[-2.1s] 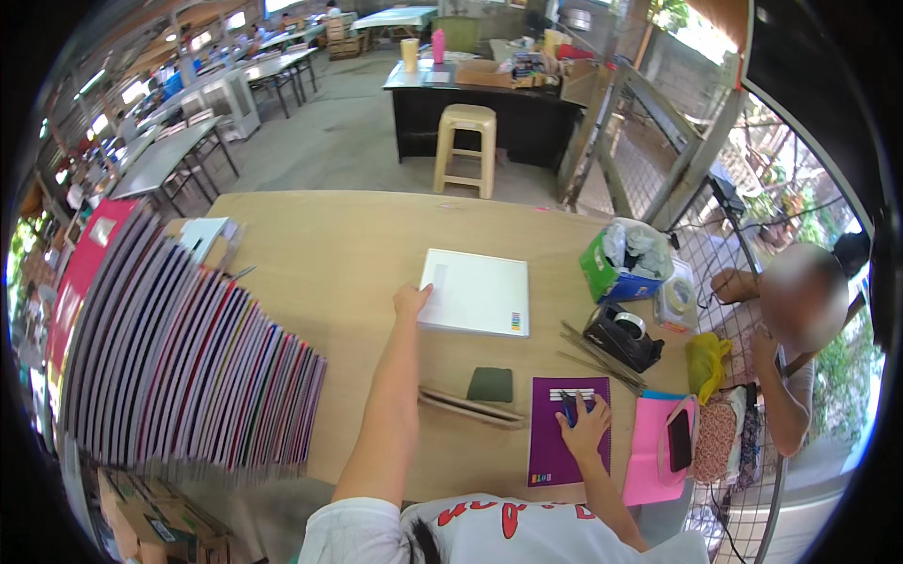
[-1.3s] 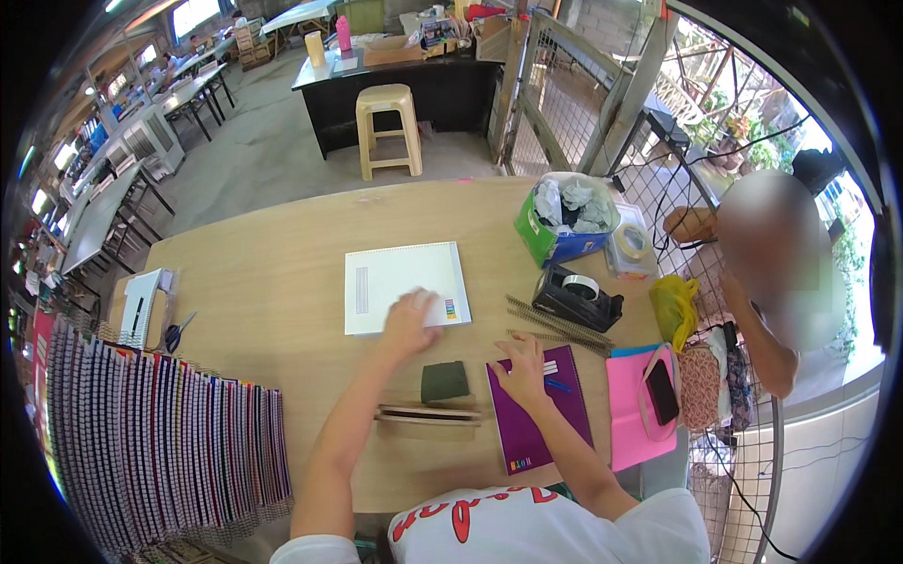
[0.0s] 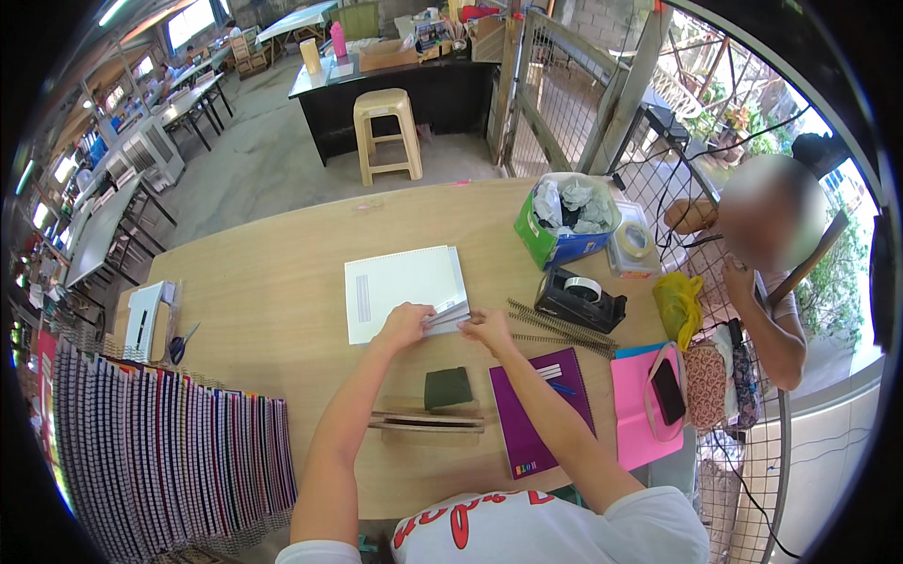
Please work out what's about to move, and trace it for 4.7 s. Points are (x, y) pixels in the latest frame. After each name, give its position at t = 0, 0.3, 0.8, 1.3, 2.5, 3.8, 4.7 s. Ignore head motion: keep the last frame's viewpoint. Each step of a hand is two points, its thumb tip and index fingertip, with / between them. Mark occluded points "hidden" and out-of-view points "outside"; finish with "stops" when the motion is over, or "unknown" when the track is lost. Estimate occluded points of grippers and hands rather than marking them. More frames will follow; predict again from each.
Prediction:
white notebook: (404, 293) (402, 293) (401, 292) (401, 291) (386, 349) (407, 425) (406, 427)
metal spiral coil: hidden hidden hidden hidden hidden (563, 332) (530, 401)
left hand: (427, 327)/(432, 315) (426, 329)/(432, 313) (436, 330)/(432, 313) (428, 320)/(426, 304) (335, 375)/(321, 353) (490, 415)/(476, 405) (474, 421)/(477, 417)
right hand: (461, 325)/(466, 311) (449, 316)/(458, 302) (447, 322)/(455, 300) (449, 319)/(459, 300) (441, 362)/(441, 351) (529, 340)/(531, 328) (507, 413)/(497, 406)

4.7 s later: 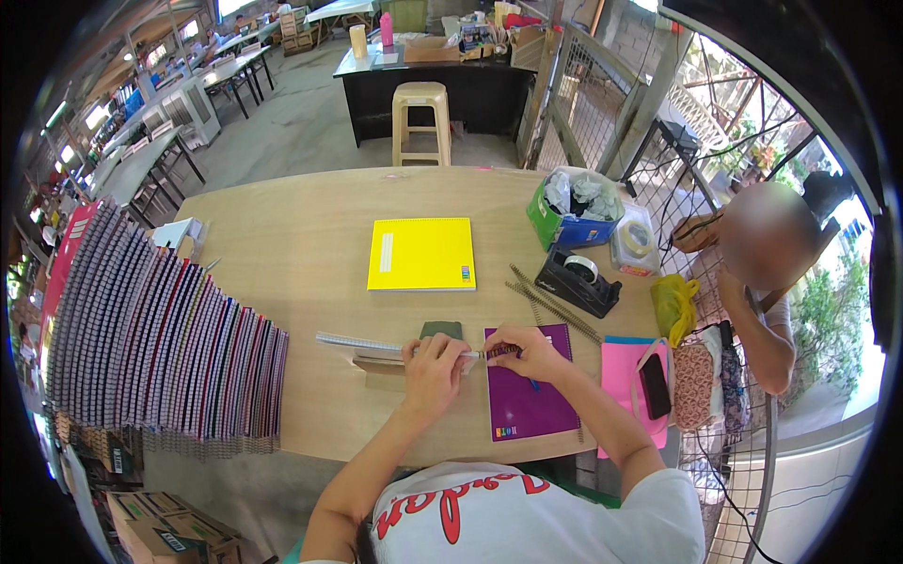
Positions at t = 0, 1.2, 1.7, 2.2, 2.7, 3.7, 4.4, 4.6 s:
dark green pad: (442, 330) (436, 338) (467, 328) (496, 330) (465, 330) (446, 340) (426, 335) (420, 348)
metal spiral coil: (516, 350) (483, 372) (482, 372) (482, 355) (469, 359) (438, 359) (431, 358) (417, 362)
left hand: (462, 359)/(465, 353) (484, 374)/(478, 369) (486, 374)/(477, 359) (466, 366)/(451, 341) (463, 366)/(445, 329) (418, 361)/(396, 343) unknown
right hand: (494, 359)/(486, 349) (444, 348)/(429, 320) (473, 352)/(456, 328) (492, 345)/(481, 339) (478, 349)/(461, 346) (443, 342)/(425, 337) (430, 351)/(420, 340) (425, 360)/(406, 352)

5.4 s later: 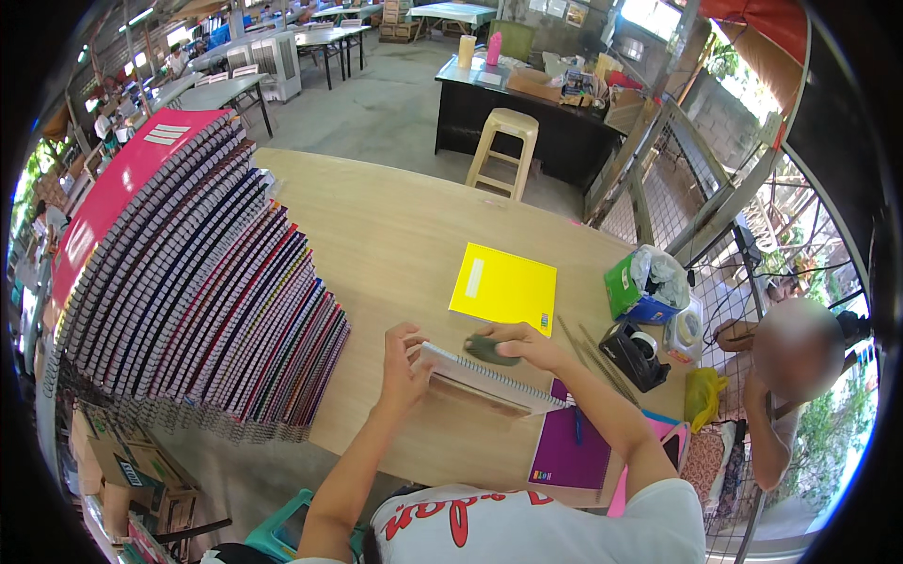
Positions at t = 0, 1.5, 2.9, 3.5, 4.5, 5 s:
white notebook: (487, 381) (490, 382) (476, 363) (97, 228) (123, 172) (123, 172)
blue-handled pliers: (577, 422) (599, 371) (561, 410) hidden (266, 49) (561, 354)
dark green pad: (490, 348) (463, 339) stops
metal spiral coil: (492, 374) (493, 373) (463, 313) hidden (131, 221) hidden
left hand: (439, 359)/(424, 334) (434, 351)/(429, 341) (439, 346)/(368, 314) unknown
right hand: (483, 362)/(471, 348) (586, 376)/(599, 355) (534, 357)/(552, 312) unknown

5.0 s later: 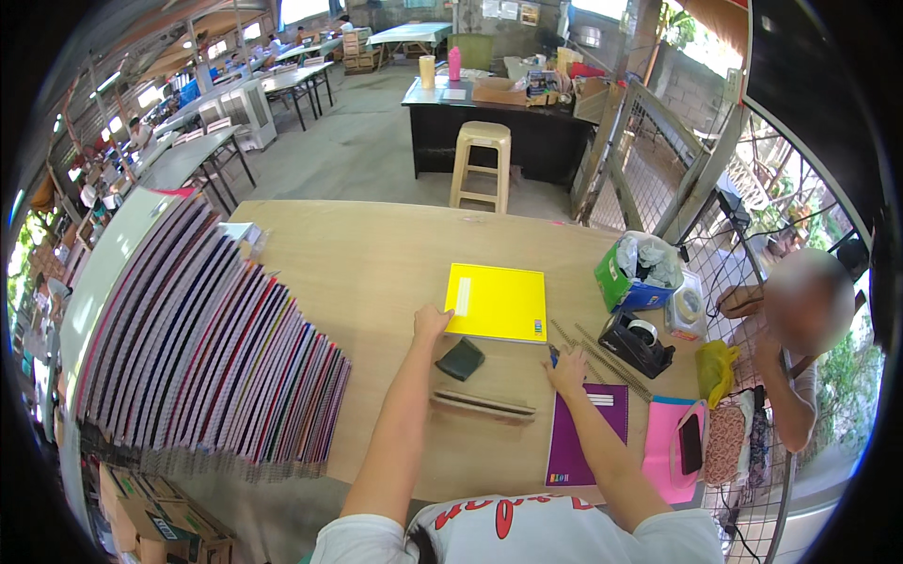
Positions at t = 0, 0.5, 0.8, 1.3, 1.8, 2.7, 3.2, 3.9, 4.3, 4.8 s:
yellow notebook: (497, 302) (486, 302) (491, 301) (487, 303) (488, 302) (489, 299) (490, 299) (491, 298) (494, 317) (412, 377)
blue-handled pliers: (553, 357) (573, 362) (573, 363) (561, 359) stops
left hand: (452, 313)/(436, 315) (441, 320)/(428, 312) (521, 338)/(537, 322) (520, 342)/(538, 335) (520, 343)/(539, 335) (517, 336)/(533, 322) (521, 340)/(532, 322) (483, 314)/(466, 278) (432, 327)/(426, 302) (370, 378)/(364, 364)
right hand: (542, 363)/(563, 349) (539, 350)/(549, 335) (548, 346)/(553, 334) (548, 375)/(551, 360) (555, 346)/(556, 339) (525, 339)/(531, 323) (527, 342)/(534, 320) (522, 294)/(520, 287) (558, 333)/(558, 313) (475, 388)/(478, 381)

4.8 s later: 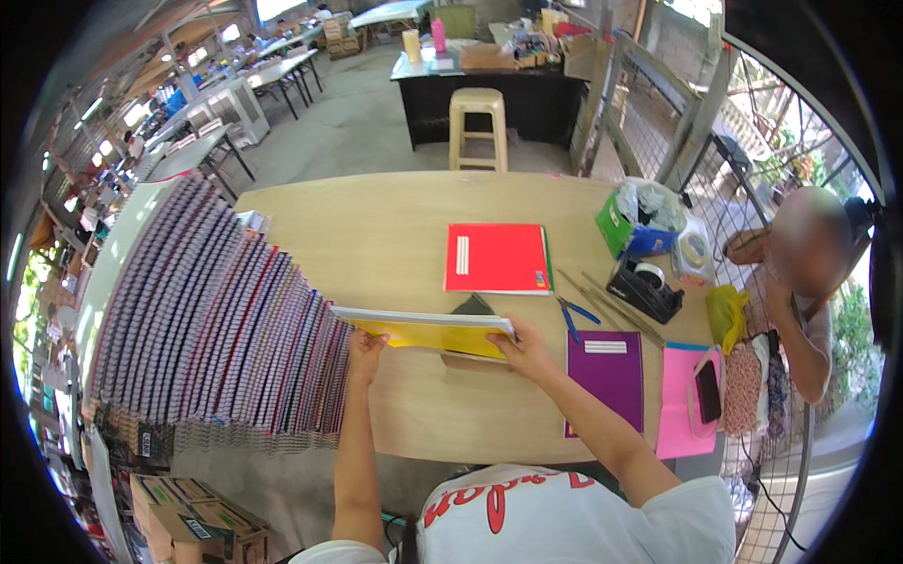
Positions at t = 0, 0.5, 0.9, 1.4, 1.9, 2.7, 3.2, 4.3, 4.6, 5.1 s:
yellow notebook: (426, 330) (415, 333) (398, 326) (490, 341) (488, 353) (491, 346) (491, 356) (490, 363) (491, 358) (499, 358)
dark green pad: (473, 306) (473, 306) (473, 306) (473, 306) (473, 306) (473, 306) (473, 306) (473, 306) (463, 312) (573, 352)
metal spiral coil: hidden hidden hidden hidden hidden (611, 343) (601, 366) (579, 387) (576, 385) (571, 383)
left hand: (386, 338)/(379, 324) (388, 338)/(380, 324) (380, 336)/(371, 320) (438, 361)/(432, 332) (540, 359)/(544, 333) (553, 357)/(557, 347) (554, 367)/(554, 361) (564, 389)/(561, 377) (571, 384)/(564, 376) (551, 379)/(550, 372)
right hand: (488, 336)/(491, 329) (474, 336)/(473, 326) (450, 327)/(452, 317) (537, 359)/(539, 337) (553, 348)/(549, 333) (584, 347)/(575, 337) (578, 366)/(572, 360) (549, 331)/(557, 295) (449, 326)/(463, 300) (567, 359)/(563, 351)

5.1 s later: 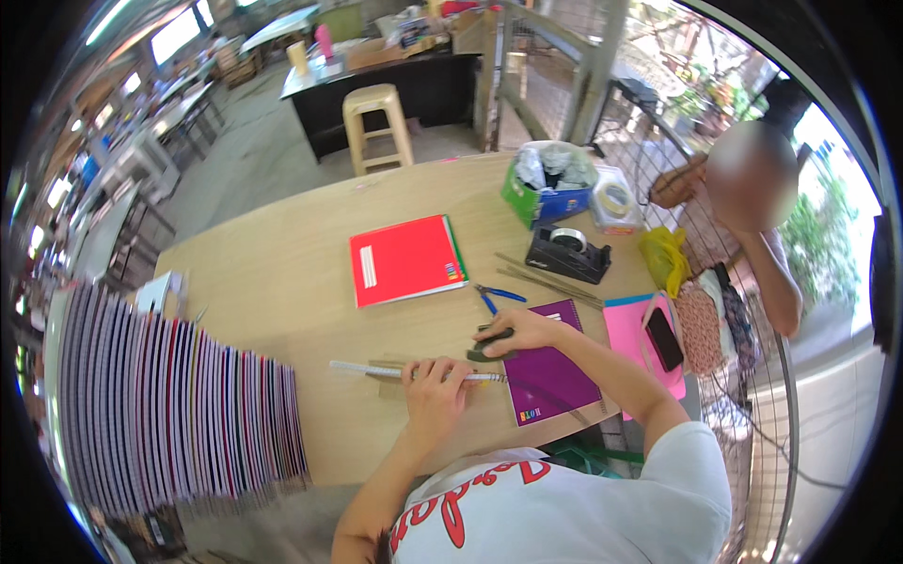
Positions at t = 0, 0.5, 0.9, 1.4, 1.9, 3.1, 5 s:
dark green pad: (491, 344) (509, 349) (505, 347) (467, 352) (460, 348) (475, 351) (434, 348)
metal spiral coil: (497, 378) (493, 378) (484, 374) (477, 365) (489, 386) (461, 376) (439, 367)
left hand: (474, 379)/(470, 374) (471, 380)/(463, 364) (468, 377)/(459, 338) (451, 374)/(444, 356) (451, 389)/(446, 384) (442, 376)/(437, 354) (408, 369)/(383, 358)
right hand: (488, 352)/(484, 343) (506, 346)/(488, 353) (489, 352)/(480, 343) (473, 347)/(467, 351) (475, 360)/(462, 334) (483, 342)/(464, 357) (433, 343)/(436, 346)

